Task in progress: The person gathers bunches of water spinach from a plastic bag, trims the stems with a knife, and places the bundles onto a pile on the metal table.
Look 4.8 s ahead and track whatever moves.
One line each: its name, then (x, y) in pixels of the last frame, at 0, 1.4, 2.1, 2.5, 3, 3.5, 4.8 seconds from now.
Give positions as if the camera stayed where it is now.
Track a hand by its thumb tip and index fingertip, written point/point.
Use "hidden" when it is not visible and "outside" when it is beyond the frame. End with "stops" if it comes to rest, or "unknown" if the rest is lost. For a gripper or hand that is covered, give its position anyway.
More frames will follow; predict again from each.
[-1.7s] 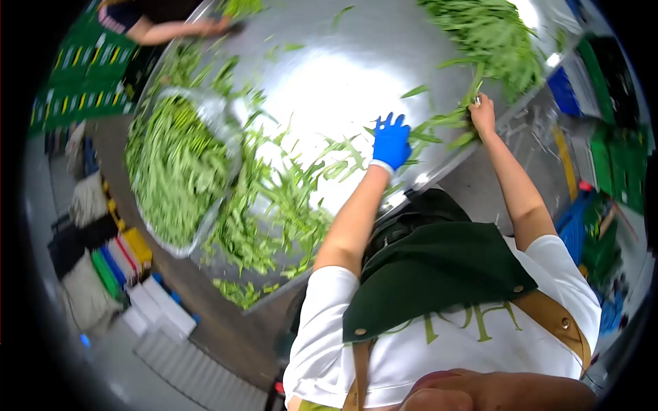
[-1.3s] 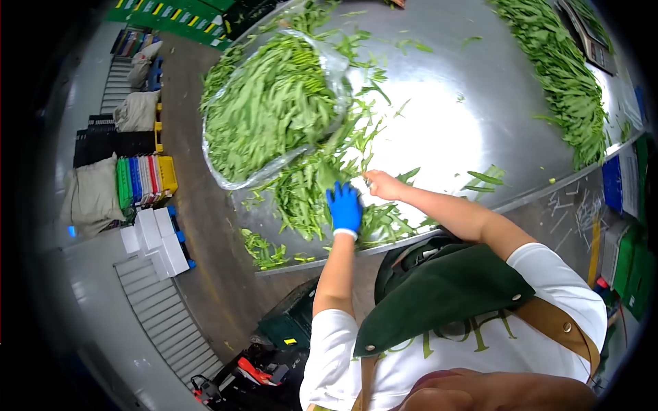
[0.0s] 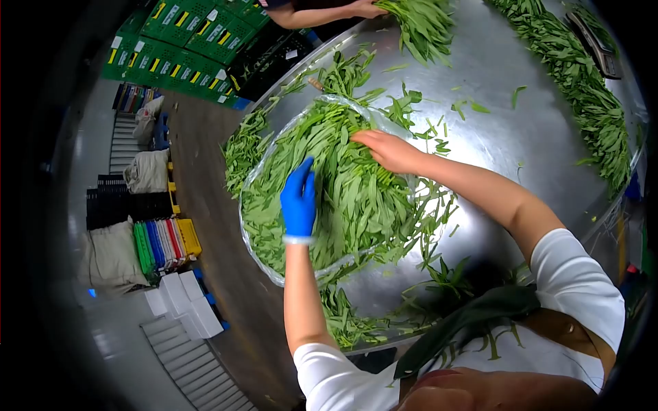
small knife with wooden handle: hidden hidden hidden hidden hidden (514, 221) (449, 289)
bunch of water spinach: (327, 170) (293, 147) (259, 169) (263, 177) (258, 283) (333, 301) (429, 340)
left hand: (311, 175)/(309, 161) (305, 147)/(275, 115) (258, 175)/(244, 162) (269, 178)/(248, 164) (207, 321)/(193, 298) (266, 332)/(254, 306) (424, 343)/(426, 319)
right hand: (374, 150)/(355, 139) (358, 107)/(351, 93) (325, 152)/(314, 142) (295, 163)/(283, 151) (381, 218)/(366, 199) (526, 240)/(521, 224) (458, 303)/(456, 291)

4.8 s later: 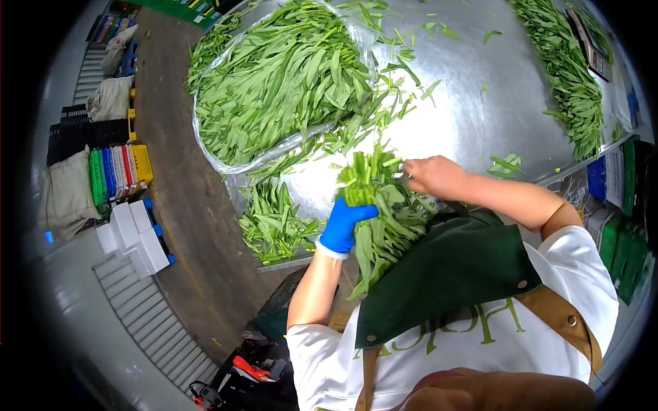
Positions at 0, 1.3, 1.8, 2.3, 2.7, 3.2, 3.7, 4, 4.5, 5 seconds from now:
small knife with wooden handle: (403, 173) (476, 139) stops
bunch of water spinach: (380, 214) (419, 189) (393, 175) (406, 163) (421, 157) (425, 178) (427, 189) (419, 185) (421, 168) (440, 156)
left hand: (375, 213)/(377, 187) (379, 179)/(376, 158) (329, 193)/(349, 157) (372, 171)/(356, 151) (312, 169)/(320, 168) (398, 178)/(392, 151) (388, 172)/(387, 153) (375, 173)/(376, 155) (376, 169)/(370, 146) (325, 162)/(318, 148)
right hand: (413, 183)/(411, 168) (456, 218)/(434, 189) (437, 215)/(422, 187) (448, 165)/(428, 136) (479, 164)/(449, 125) (473, 174)/(436, 149) (478, 175)/(435, 158) (479, 172)/(437, 151) (478, 174)/(451, 135) (478, 183)/(461, 150)

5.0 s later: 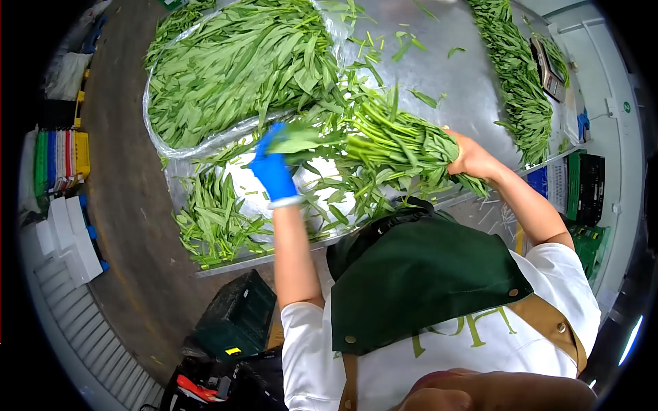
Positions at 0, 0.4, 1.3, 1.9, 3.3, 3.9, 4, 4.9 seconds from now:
bunch of water spinach: (409, 144) (410, 146) (424, 146) (412, 172) (404, 153) (402, 172) (403, 171) (423, 159)
left hand: (287, 143)/(281, 127) (318, 147)/(316, 126) (397, 174)/(386, 150) (283, 143)/(295, 136) (373, 177)/(361, 163) (349, 156)/(349, 148) (306, 151)/(305, 143) (284, 143)/(282, 135)
right hand: (448, 171)/(431, 140) (448, 175)/(431, 149) (464, 181)/(438, 145) (462, 187)/(437, 148) (454, 171)/(437, 134) (459, 176)/(432, 151) (462, 179)/(440, 152) (461, 187)/(444, 156)

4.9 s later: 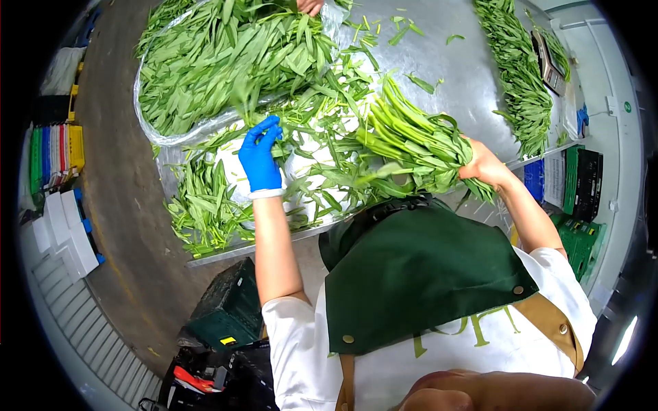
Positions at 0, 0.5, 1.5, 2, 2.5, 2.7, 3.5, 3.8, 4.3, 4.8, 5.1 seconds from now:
bunch of water spinach: (419, 144) (422, 143) (422, 127) (361, 145) (327, 176) (337, 191) (420, 104) (359, 150) (392, 144) (476, 59) (461, 65)
left hand: (275, 127)/(272, 118) (335, 140)/(341, 139) (360, 138)/(355, 132) (344, 130)/(356, 124) (341, 157)/(352, 131) (363, 168)/(360, 147) (345, 146)/(353, 147) (356, 144)/(375, 143) (380, 127)/(397, 123) (398, 105)/(404, 99) (380, 101)/(380, 99)
right hand: (458, 174)/(442, 142) (457, 173)/(440, 145) (435, 154)/(433, 153) (403, 192)/(402, 144) (420, 171)/(416, 136) (412, 162)/(395, 154) (450, 156)/(449, 156) (427, 207)/(421, 200) (459, 187)/(448, 173) (523, 89)/(510, 79) (499, 87)/(491, 72)

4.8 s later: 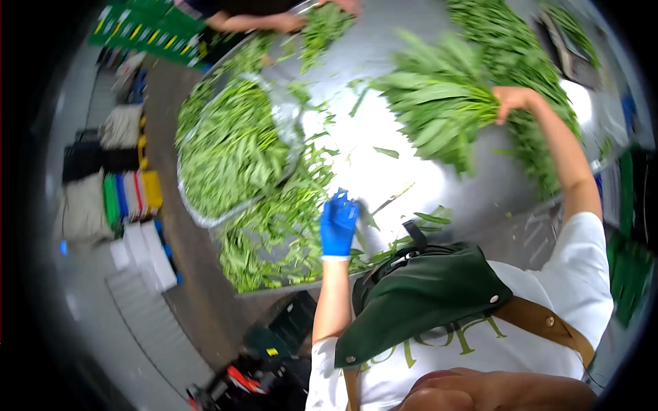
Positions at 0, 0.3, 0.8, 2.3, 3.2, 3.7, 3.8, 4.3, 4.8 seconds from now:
small knife with wooden handle: (394, 198) (394, 198) (394, 198) (394, 198) (289, 254) (275, 261) (276, 262) (350, 244) (355, 241)
bunch of water spinach: hidden hidden (244, 159) (179, 194) (274, 259) (275, 274) (274, 277) (265, 283) (300, 281)
left hand: (325, 205)/(338, 193) (311, 204)/(318, 197) (251, 155)/(238, 130) (151, 198)/(147, 188) (249, 241)/(256, 231) (267, 262)/(276, 252) (272, 271)/(279, 262) (257, 275)/(254, 262) (269, 276)/(270, 263)
right hand: (501, 126)/(485, 116) (497, 116)/(489, 97) (446, 161)/(435, 138) (271, 153)/(272, 139) (317, 256)/(298, 245) (300, 259)/(286, 252) (300, 259)/(288, 252) (356, 251)/(358, 243) (305, 247)/(298, 229)

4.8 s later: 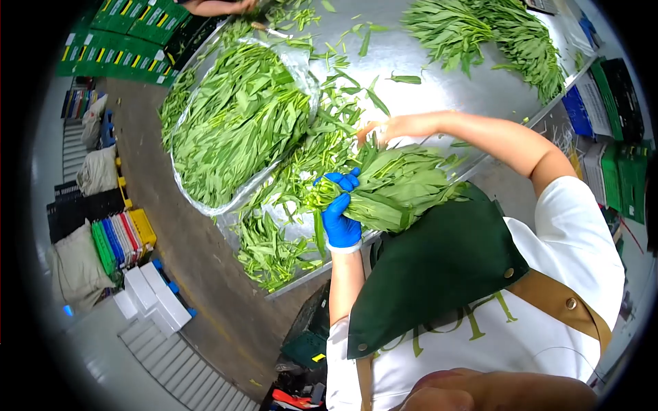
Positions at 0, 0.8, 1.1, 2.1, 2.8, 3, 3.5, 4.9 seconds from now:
small knife with wooden handle: (412, 157) (435, 129) (435, 129) hidden hidden hidden hidden hidden
bunch of water spinach: (393, 187) (397, 198) (375, 167) (389, 157) (409, 149) (410, 150) (385, 153) (386, 164)
left hand: (346, 197)/(342, 181) (350, 191)/(346, 168) (360, 201)/(356, 182) (336, 181)/(325, 158) (319, 177)/(318, 160) (317, 178)/(320, 163) (346, 179)/(344, 162) (296, 193)/(291, 180)
right hand: (381, 151)/(359, 141) (433, 217)/(401, 181) (416, 189)/(391, 153) (431, 157)/(396, 130) (449, 172)/(428, 150) (452, 171)/(432, 147) (426, 185)/(401, 156) (445, 153)/(404, 139)

